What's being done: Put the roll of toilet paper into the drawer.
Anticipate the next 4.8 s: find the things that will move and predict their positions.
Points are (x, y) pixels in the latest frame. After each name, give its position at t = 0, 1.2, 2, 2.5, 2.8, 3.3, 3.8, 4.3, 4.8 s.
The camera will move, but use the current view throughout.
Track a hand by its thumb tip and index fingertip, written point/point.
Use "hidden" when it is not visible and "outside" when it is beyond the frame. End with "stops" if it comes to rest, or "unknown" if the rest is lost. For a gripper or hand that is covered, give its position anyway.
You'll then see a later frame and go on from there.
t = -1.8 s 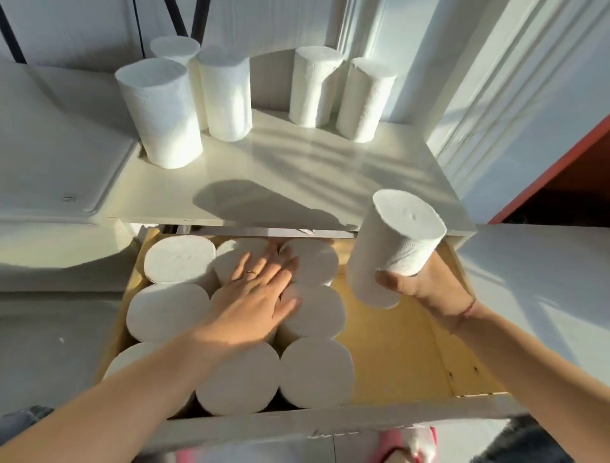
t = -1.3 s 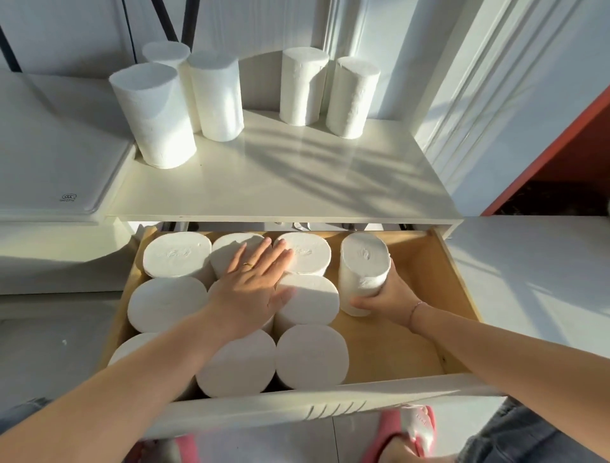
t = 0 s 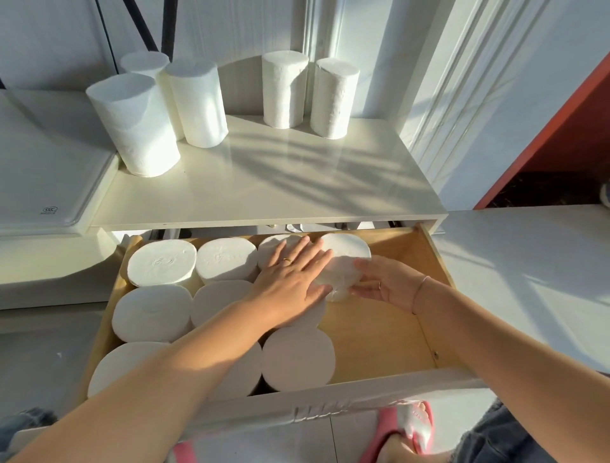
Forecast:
white toilet paper roll: (134, 125) (126, 122) (252, 164) (416, 248) (431, 272) (385, 289) (380, 293) (353, 302) (354, 302)
left hand: (329, 282)/(331, 243) (229, 251)/(223, 219) (263, 270)/(263, 229) (313, 286)/(313, 247) (333, 291)/(337, 256) (338, 270)/(337, 227) (325, 266)/(340, 229) (325, 267)/(327, 234) (312, 266)/(311, 228)
right hand: (350, 262)/(346, 265) (114, 146)/(170, 105) (245, 193)/(256, 156) (405, 297)/(396, 243) (423, 310)/(413, 257) (383, 323)/(394, 268) (380, 276)/(382, 274) (353, 289)/(354, 299) (345, 262)/(384, 272)

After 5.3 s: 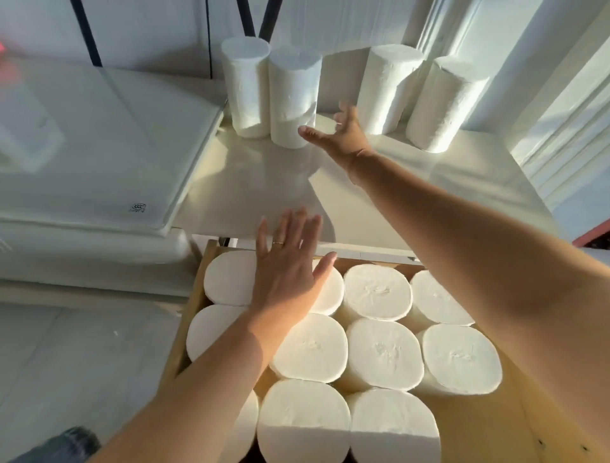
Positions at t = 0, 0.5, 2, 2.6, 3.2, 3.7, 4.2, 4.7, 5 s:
white toilet paper roll: (294, 97) (295, 96) (499, 345) (523, 406) (462, 435) stops
white toilet paper roll: (445, 104) (445, 104) (445, 104) (445, 104) (445, 104) (445, 104) (447, 103) (472, 137) (570, 228)
left hand: (331, 250)/(315, 216) (325, 245)/(314, 215) (449, 347)/(446, 296) (449, 347)/(446, 296) (454, 350)/(449, 297) (436, 285)/(429, 239) (419, 259)/(409, 228) (418, 259)/(412, 227) (459, 271)/(432, 226)
right hand: (298, 131)/(341, 106) (275, 110)/(312, 79) (500, 394)/(492, 309) (524, 381)/(508, 361) (482, 422)/(482, 438) (489, 219)/(493, 227) (432, 113)/(466, 107) (453, 147)/(478, 118) (550, 263)/(542, 203)

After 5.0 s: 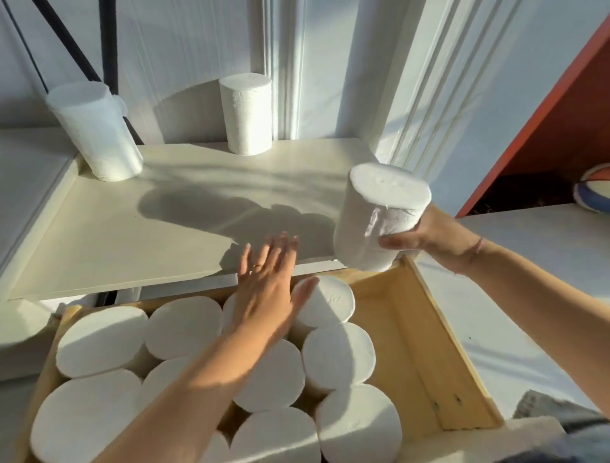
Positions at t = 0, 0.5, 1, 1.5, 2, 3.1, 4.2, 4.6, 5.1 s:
white toilet paper roll: (379, 216) (394, 293) (386, 295) (381, 303) (374, 292) stops
white toilet paper roll: (97, 132) (97, 132) (97, 132) (97, 132) (97, 132) (91, 129) (345, 265) (449, 327) (404, 335)
left hand: (317, 271)/(296, 234) (393, 303)/(359, 244) (381, 298)/(356, 251) (377, 301)/(358, 263) (270, 304)/(265, 273) (148, 266)/(143, 249) (266, 289)/(265, 265) (427, 352)/(410, 304) (418, 356)/(388, 296)
right hand: (378, 247)/(367, 197) (400, 323)/(383, 264) (391, 292)/(389, 276) (386, 303)/(388, 277) (302, 250)/(307, 233) (54, 134)/(119, 104) (343, 290)/(336, 220) (466, 355)/(428, 280) (427, 361)/(410, 298)

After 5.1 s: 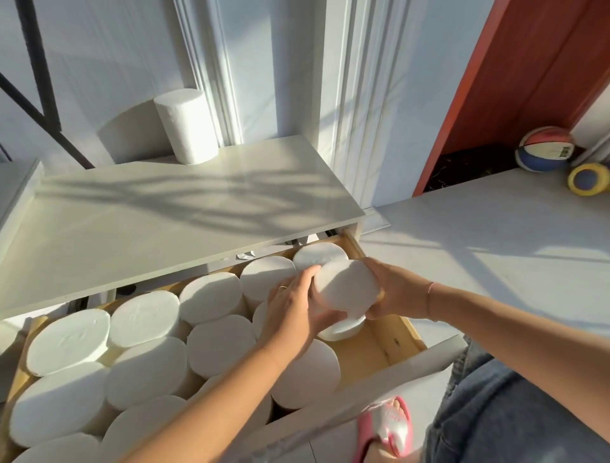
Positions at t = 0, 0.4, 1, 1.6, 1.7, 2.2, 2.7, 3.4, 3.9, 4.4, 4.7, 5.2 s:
white toilet paper roll: (343, 297) (341, 303) (337, 308) (340, 301) stops
white toilet paper roll: (187, 126) (187, 126) (187, 126) (187, 126) (187, 126) (187, 126) (186, 127) (301, 231) (368, 314) (365, 315) (367, 316) (390, 331)
left hand: (349, 310)/(322, 264) (348, 316)/(321, 271) (343, 318)/(322, 275) (258, 288)/(250, 263) (228, 269)/(222, 248) (206, 257)/(200, 241) (208, 259)/(199, 242) (279, 277)/(260, 237) (359, 290)/(355, 274) (381, 314)/(349, 282) (380, 310)/(352, 279) (386, 320)/(376, 297)
right hand: (363, 315)/(346, 265) (345, 295)/(343, 281) (343, 296)/(345, 284) (277, 215)/(287, 195) (241, 194)/(258, 174) (168, 136)/(214, 113) (169, 135)/(203, 108) (285, 253)/(315, 195) (349, 337)/(391, 267) (345, 346)/(387, 265) (358, 332)/(380, 271) (387, 309)/(374, 301)

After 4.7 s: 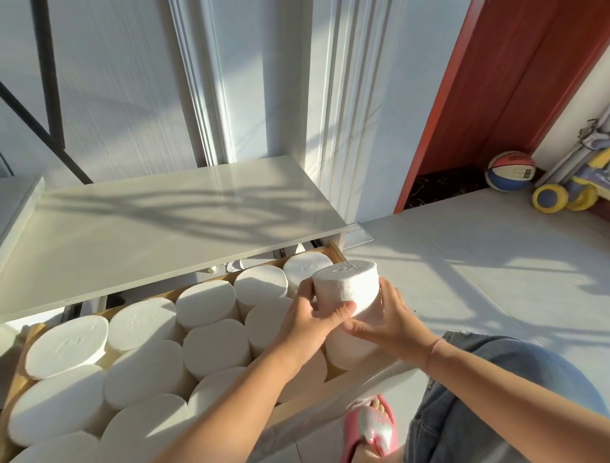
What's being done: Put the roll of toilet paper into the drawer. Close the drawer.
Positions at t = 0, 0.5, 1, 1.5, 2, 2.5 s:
white toilet paper roll: (347, 308) (367, 321) (352, 347) (332, 356) stops
wooden drawer with white front: (215, 356) (215, 356) (215, 356) (215, 356) (228, 354) (221, 312)
left hand: (358, 304)/(335, 280) (364, 313)/(356, 295) (341, 340)/(333, 305) (257, 382)/(243, 335) (201, 449)/(178, 392) (186, 335)/(155, 286)
right hand: (339, 322)/(360, 274) (365, 304)/(355, 301) (362, 340)/(366, 328) (248, 417)/(260, 350) (225, 418)/(247, 345) (216, 320)/(233, 262)

